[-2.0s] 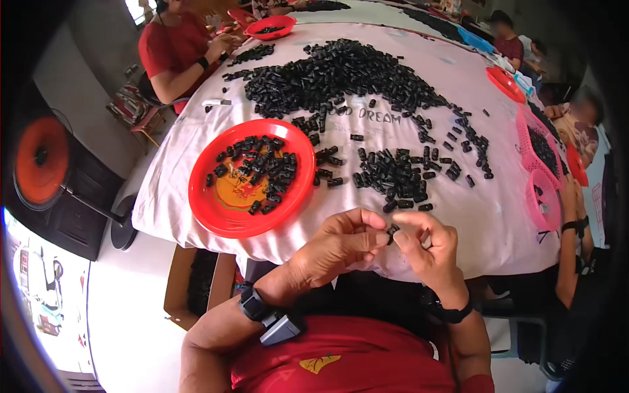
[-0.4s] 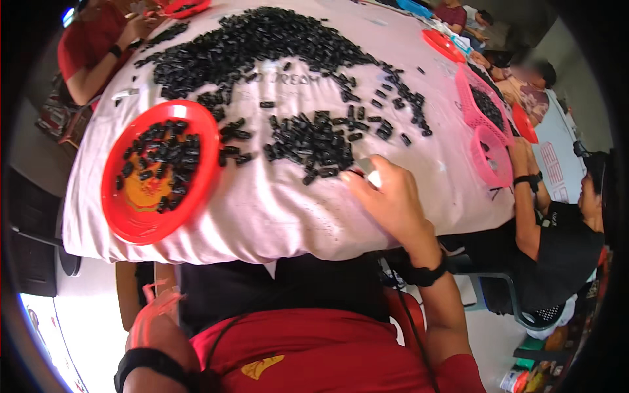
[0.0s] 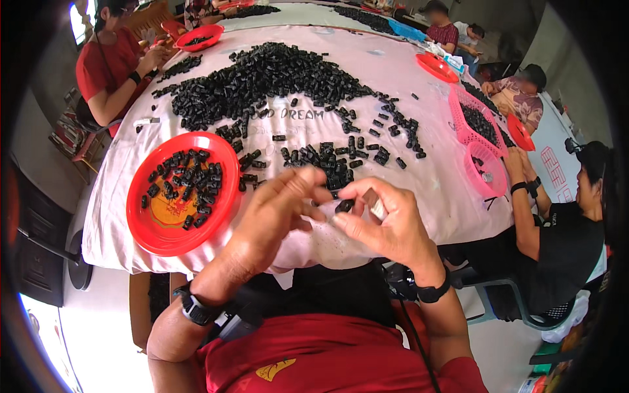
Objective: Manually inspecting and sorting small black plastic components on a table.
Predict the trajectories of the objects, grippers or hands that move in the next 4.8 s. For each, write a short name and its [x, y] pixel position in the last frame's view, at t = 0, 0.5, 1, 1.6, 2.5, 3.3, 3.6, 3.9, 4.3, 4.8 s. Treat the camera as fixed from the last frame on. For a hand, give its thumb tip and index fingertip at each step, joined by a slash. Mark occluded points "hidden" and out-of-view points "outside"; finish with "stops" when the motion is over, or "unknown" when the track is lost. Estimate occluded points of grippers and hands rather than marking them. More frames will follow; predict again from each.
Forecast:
small black plastic component: [345, 205] [309, 205] [316, 224] [318, 222] [319, 226] [322, 227] [325, 229] stops
small blade with white wrapped handle: [374, 204] [350, 209] [346, 226] [359, 225] [349, 226] stops
left hand: [309, 173]/[325, 179] [302, 199]/[319, 194] [306, 219]/[325, 212] [305, 219]/[316, 214] [308, 224]/[324, 220] [312, 226]/[326, 221] [316, 227]/[329, 220] [315, 226]/[328, 219] [316, 225]/[329, 220] [319, 221]/[331, 219]
right hand: [341, 218]/[347, 197] [317, 222]/[331, 198] [312, 250]/[338, 220] [329, 226]/[332, 216] [319, 242]/[335, 222] [316, 249]/[348, 228] [315, 252]/[350, 227] stops

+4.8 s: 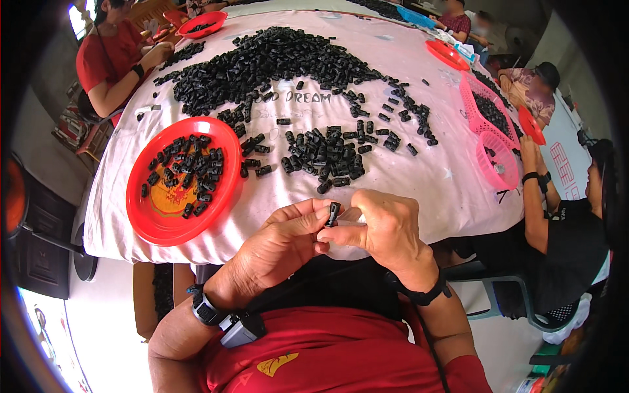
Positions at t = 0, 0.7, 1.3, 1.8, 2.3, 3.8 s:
small black plastic component: [333, 214] [326, 213] [332, 201] [336, 212] stops
small blade with white wrapped handle: [356, 216] [363, 218] [373, 214] [363, 210] stops
left hand: [324, 210]/[338, 208] [317, 206]/[330, 203] [318, 199]/[334, 188] [329, 202]/[351, 193] [330, 203]/[350, 195] [330, 208]/[349, 201]

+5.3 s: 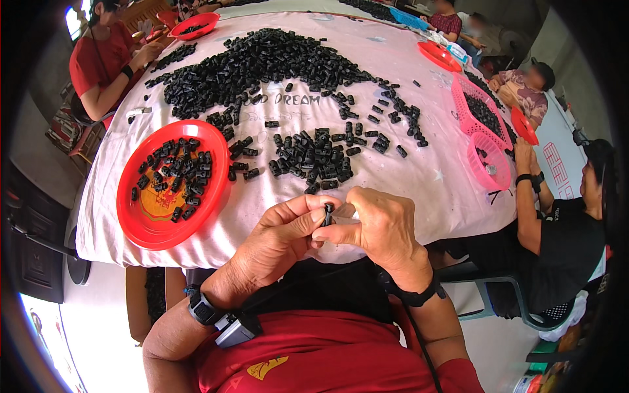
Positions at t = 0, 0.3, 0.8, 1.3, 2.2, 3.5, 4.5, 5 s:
small black plastic component: [327, 214] [328, 214] [323, 214] [321, 199] [325, 213] [325, 211] [322, 216] [326, 194]
small blade with white wrapped handle: [349, 211] [349, 212] [364, 214] [363, 219] [348, 213] [342, 217] [364, 207] [374, 200]
left hand: [317, 212]/[334, 204] [319, 211]/[336, 204] [315, 204]/[333, 196] [308, 199]/[326, 188] [319, 207]/[340, 201] [319, 209]/[337, 200] [317, 205]/[327, 195] [309, 196]/[323, 187]
right hand: [316, 232]/[358, 214] [317, 232]/[356, 215] [332, 221]/[338, 198] [329, 218]/[336, 201] [314, 238]/[346, 206] [312, 238]/[345, 216] [332, 206]/[329, 200] [347, 192]/[348, 186]

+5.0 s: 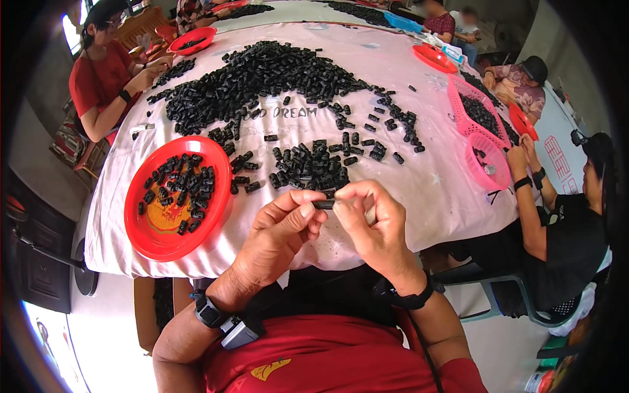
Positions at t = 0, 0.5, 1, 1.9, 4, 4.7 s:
small black plastic component: [323, 204] [313, 208] [315, 215] [325, 221] [327, 225] [330, 224]
small blade with white wrapped handle: [370, 208] [358, 187] [347, 209] [346, 220] [361, 220] [368, 220]
left hand: [307, 207]/[320, 198] [296, 197]/[313, 197] [307, 205]/[328, 198] [315, 216]/[335, 205] [320, 221]/[334, 211] [320, 222]/[332, 213]
right hand: [343, 202]/[345, 196] [352, 193]/[349, 188] [338, 219]/[341, 210] [314, 238]/[344, 218] [335, 220]/[332, 211] [339, 217]/[334, 208]

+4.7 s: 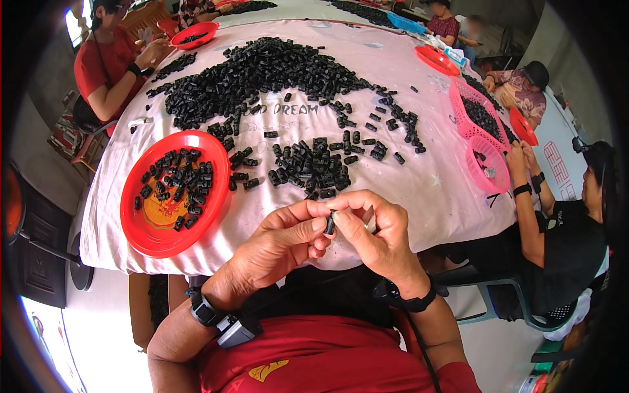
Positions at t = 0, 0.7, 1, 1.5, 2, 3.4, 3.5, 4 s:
small black plastic component: [330, 223] [329, 221] [329, 225] [210, 155] hidden hidden hidden hidden
small black plastic component: [313, 196] [313, 196] [313, 196] [313, 196] [313, 196] [328, 216] [329, 216] [331, 208]
small blade with white wrapped handle: [369, 219] [369, 218] [371, 218] [385, 198] [385, 196] [358, 222] [359, 222] [365, 226]
left hand: [320, 221]/[332, 212] [318, 221]/[329, 212] [320, 221]/[332, 214] [201, 153]/[205, 152] [276, 179]/[279, 171] [320, 210]/[335, 199] [320, 210]/[335, 199] [321, 203]/[333, 195]
right hand: [339, 216]/[334, 206] [335, 218]/[331, 207] [335, 217]/[329, 207] [359, 190]/[353, 190] [361, 187]/[356, 191] [322, 240]/[345, 217] [322, 240]/[346, 217] [333, 225]/[344, 213]

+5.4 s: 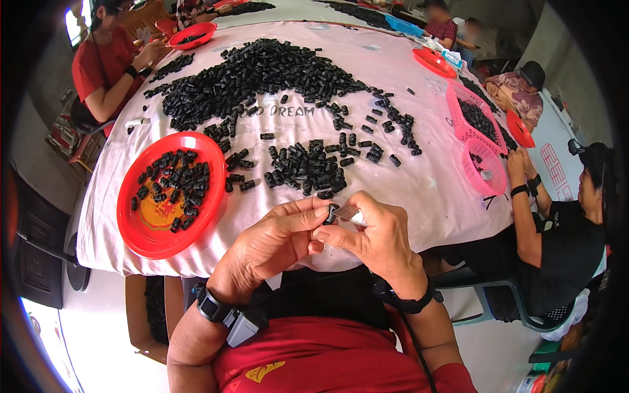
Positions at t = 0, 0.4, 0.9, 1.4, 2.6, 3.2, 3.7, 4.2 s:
small black plastic component: [330, 214] [331, 214] [329, 214] [329, 215] [329, 213] [333, 198] [328, 210] [331, 220]
small blade with white wrapped handle: [353, 215] [353, 215] [352, 216] [352, 217] [348, 220] [371, 213] [364, 220] [353, 218]
left hand: [319, 209]/[333, 206] [323, 208]/[341, 204] [322, 207]/[338, 203] [321, 209]/[338, 205] [322, 208]/[336, 203] [317, 199]/[332, 190] [318, 203]/[335, 196] [324, 211]/[343, 205]
right hand: [319, 233]/[349, 215] [318, 234]/[351, 214] [318, 235]/[354, 215] [318, 233]/[352, 216] [317, 232]/[349, 217] [341, 212]/[345, 196] [325, 231]/[348, 214] [315, 242]/[349, 215]

